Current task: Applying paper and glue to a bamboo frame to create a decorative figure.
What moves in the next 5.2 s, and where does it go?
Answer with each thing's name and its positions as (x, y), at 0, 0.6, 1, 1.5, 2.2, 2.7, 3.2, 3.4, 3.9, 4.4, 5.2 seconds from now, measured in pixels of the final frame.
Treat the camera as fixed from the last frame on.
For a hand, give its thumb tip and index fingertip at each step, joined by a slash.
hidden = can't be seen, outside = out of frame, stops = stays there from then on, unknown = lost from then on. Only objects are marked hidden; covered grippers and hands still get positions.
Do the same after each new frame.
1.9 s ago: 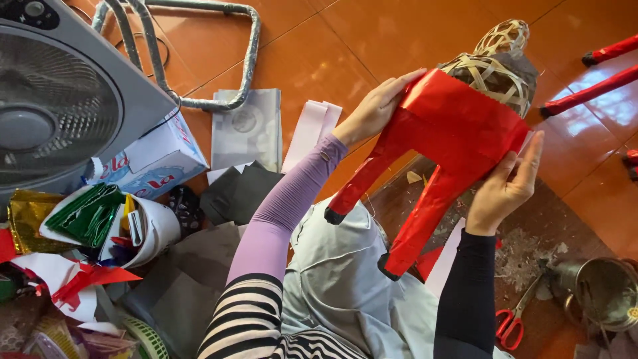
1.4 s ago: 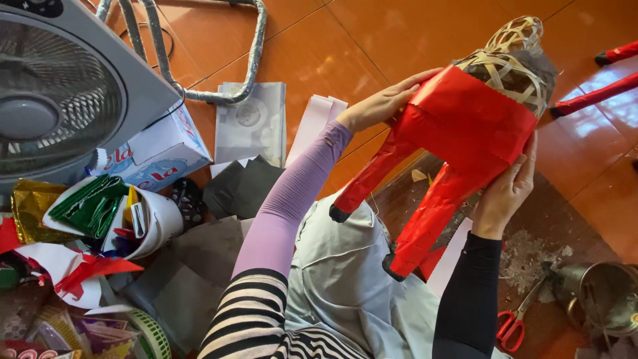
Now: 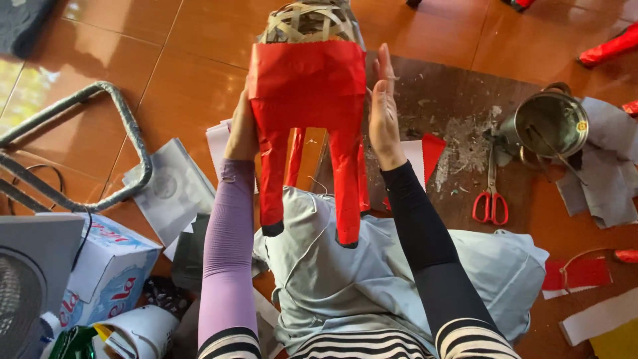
red paper-covered bamboo horse figure: (308, 82) (312, 89) (300, 70) stops
thin glue brush: (543, 140) (543, 140) (543, 140) (543, 140) (550, 147) (516, 148) (392, 152) (393, 151) (395, 212) (422, 195) (411, 153)
red paper strip with white back: (413, 162) (413, 162) (400, 170) (414, 164) (399, 172) (391, 170) (387, 170) (389, 171) (396, 175) (396, 180) (397, 163)
left hand: (247, 86)/(270, 78) (251, 89)/(277, 83) (195, 232)/(218, 231) (396, 180)/(402, 183) (391, 186)/(398, 185) (383, 187)/(391, 185) (381, 188)/(387, 185) (384, 193)/(391, 191) (386, 188)/(396, 187) stops
right hand: (384, 82)/(387, 50) (365, 103)/(375, 59) (396, 198)/(398, 185) (409, 192)/(410, 189) (539, 175)/(544, 165) (512, 171)/(498, 170) (414, 177)/(408, 165) (412, 179)/(408, 166) (417, 247)/(413, 234) (437, 231)/(434, 216) (427, 183)/(423, 167)

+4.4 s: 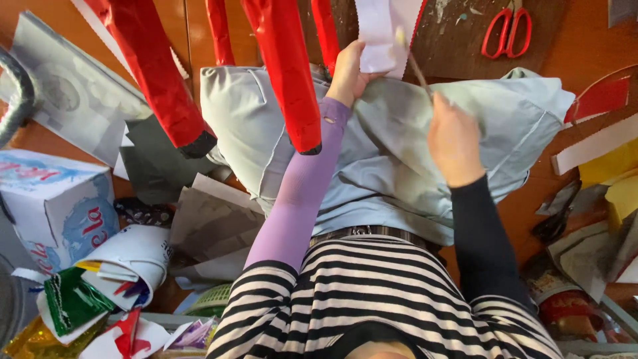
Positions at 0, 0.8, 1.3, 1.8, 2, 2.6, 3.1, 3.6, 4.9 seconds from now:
red paper-covered bamboo horse figure: (279, 40) (279, 40) (279, 40) (279, 40) (279, 40) (279, 40) (279, 40) (279, 40) outside
thin glue brush: (417, 70) outside outside outside stops
red paper strip with white back: (376, 32) (377, 1) outside (364, 6) (363, 6) (362, 29) (412, 112) hidden outside
red paper strip with white back: (407, 22) (407, 22) (407, 22) (405, 13) (405, 27) (384, 89) stops
left hand: (363, 41)/(378, 36) (368, 43)/(382, 39) (356, 28)/(371, 22) (358, 33)/(372, 28) (354, 37)/(367, 31) (381, 55)/(376, 51) (380, 185)/(392, 192) outside outside
right hand: (433, 118)/(431, 96) (423, 41)/(418, 13) outside (386, 85)/(378, 73) (384, 77)/(381, 71) (391, 64)/(410, 27) (424, 56)/(421, 35) outside outside

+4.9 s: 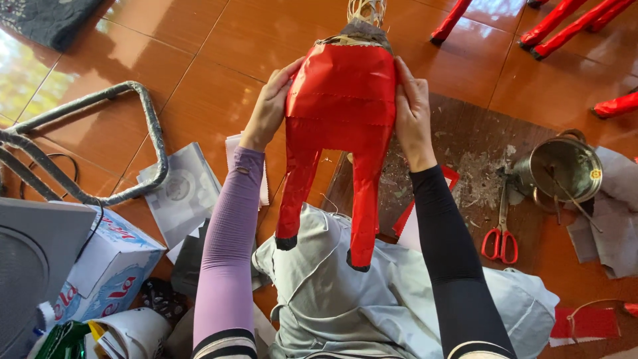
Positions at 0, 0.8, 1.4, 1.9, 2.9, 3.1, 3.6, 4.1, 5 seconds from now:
red paper-covered bamboo horse figure: (343, 90) (347, 87) (338, 110) (310, 187) (418, 137) (417, 139) (411, 152) (415, 165) (415, 165)
thin glue brush: (554, 189) (554, 189) (554, 189) (554, 189) (554, 189) (554, 189) hidden hidden (539, 210)
red paper strip with white back: (411, 231) (411, 231) (411, 231) (411, 231) (411, 231) (411, 231) (391, 258) (408, 231) (436, 218)
left hand: (293, 80)/(304, 60) (293, 87)/(316, 79) (276, 125)/(298, 109) (310, 218)/(309, 168) (354, 207)/(353, 199) (357, 209)/(356, 199) (345, 200)/(351, 185) (386, 244)/(381, 249) (392, 238)/(398, 235)
right hand: (400, 89)/(400, 61) (404, 88)/(400, 59) (412, 144)/(398, 126) (373, 237)/(379, 189) (400, 219)/(400, 209) (402, 222)/(401, 213) (390, 245)/(400, 232) (396, 253)/(397, 249) (517, 238)/(531, 225)

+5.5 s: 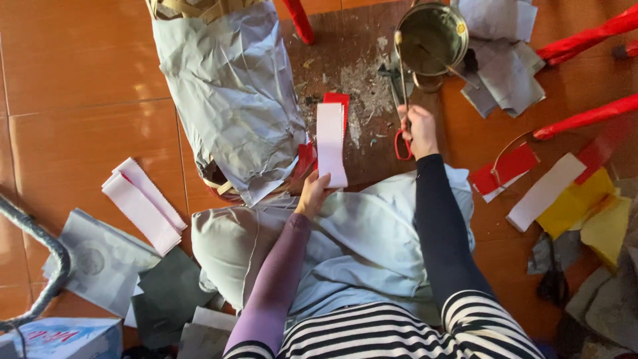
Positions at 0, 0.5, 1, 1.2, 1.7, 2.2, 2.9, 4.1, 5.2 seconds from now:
thin glue brush: (403, 80) (341, 130) (345, 166) (346, 193) (369, 187) (330, 123) (346, 122) hidden (415, 80)
red paper strip with white back: (331, 144) (321, 141) (320, 139) (324, 140) (325, 141) (329, 143) (333, 144) (330, 140) (256, 216)
left hand: (329, 174)/(335, 166) (331, 171)/(334, 160) (327, 167)/(333, 156) (327, 167)/(335, 159) (324, 167)/(337, 162) (328, 173)/(336, 167) (329, 173)/(337, 164) (328, 164)/(333, 152) (213, 219)/(210, 214)
right hand: (409, 108)/(398, 109) (369, 155)/(357, 141) (374, 197)/(360, 177) (378, 223)/(366, 205) (393, 224)/(385, 206) (347, 156)/(345, 145) (360, 157)/(360, 140) (350, 186)/(344, 182) (342, 170)/(335, 168)

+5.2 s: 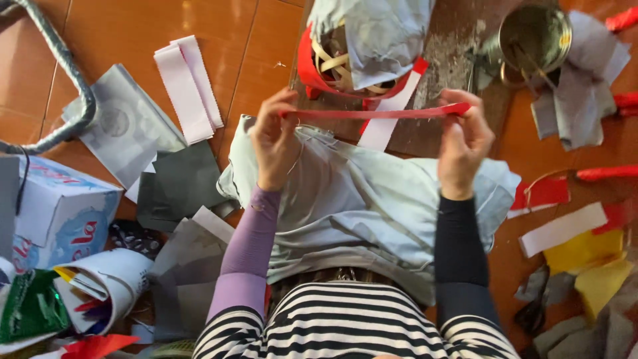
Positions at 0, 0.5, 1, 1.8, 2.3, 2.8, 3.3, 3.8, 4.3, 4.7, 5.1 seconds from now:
red paper-covered bamboo horse figure: (367, 40) (367, 40) (367, 40) (371, 23) outside outside outside outside (392, 22) (383, 54) outside
red paper strip with white back: (374, 114) (363, 96) (359, 98) (350, 105) (360, 98) (367, 95) (371, 94) hidden hidden hidden hidden
red paper strip with white back: (389, 112) (389, 112) (389, 112) (389, 112) (389, 112) (389, 112) (389, 112) (389, 112) (389, 112) (389, 112) (399, 100)
left hand: (294, 114)/(294, 108) (281, 42)/(291, 24) (295, 42)/(307, 39) (307, 28)/(320, 4) (287, 66)/(287, 27) (300, 59)/(309, 20) (280, 47)/(282, 21) (334, 106)/(335, 83) (331, 112)/(330, 89) (336, 104)/(325, 64) (356, 117)/(352, 116)
right hand: (445, 119)/(442, 114) (433, 84)/(423, 73) (439, 66)/(428, 67) (427, 56)/(427, 30) (420, 85)/(454, 38) (407, 89)/(427, 39) (419, 84)/(431, 57) (364, 114)/(367, 104) (363, 117)/(370, 116) (380, 132)/(384, 123) (378, 134)/(383, 135)

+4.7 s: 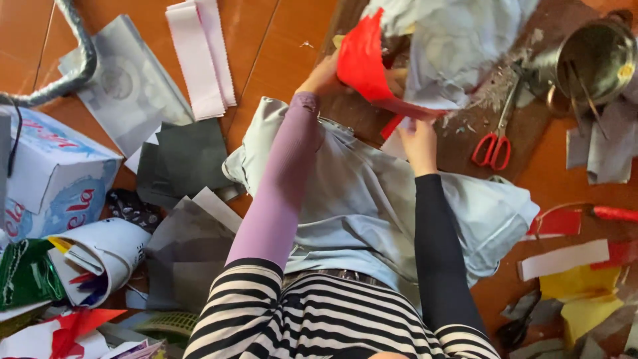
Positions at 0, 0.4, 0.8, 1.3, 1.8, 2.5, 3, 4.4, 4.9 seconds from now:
red paper-covered bamboo horse figure: (444, 48) outside stops
thin glue brush: (572, 95) (572, 95) (572, 95) (576, 73) (536, 90) (467, 96) (443, 139) (463, 104) (556, 91)
red paper strip with white back: (397, 142) (425, 102) (424, 107) (417, 109) (410, 115) (439, 101) (432, 105) (431, 108) (438, 109)
left hand: (360, 88)/(357, 42) (378, 105)/(373, 103) (404, 122)/(408, 121) (404, 122)/(405, 113) (405, 122)/(406, 111) (411, 131)/(415, 123) (404, 129)/(413, 124) (401, 130)/(409, 132) (407, 127)/(415, 129)
right hand: (400, 126)/(406, 117) (398, 128)/(403, 130) (391, 145)/(399, 130) (553, 96)/(571, 89) (525, 107)/(520, 103) (474, 134)/(472, 112) (450, 180)/(450, 157) (449, 144)/(455, 123) (528, 109)/(534, 110)

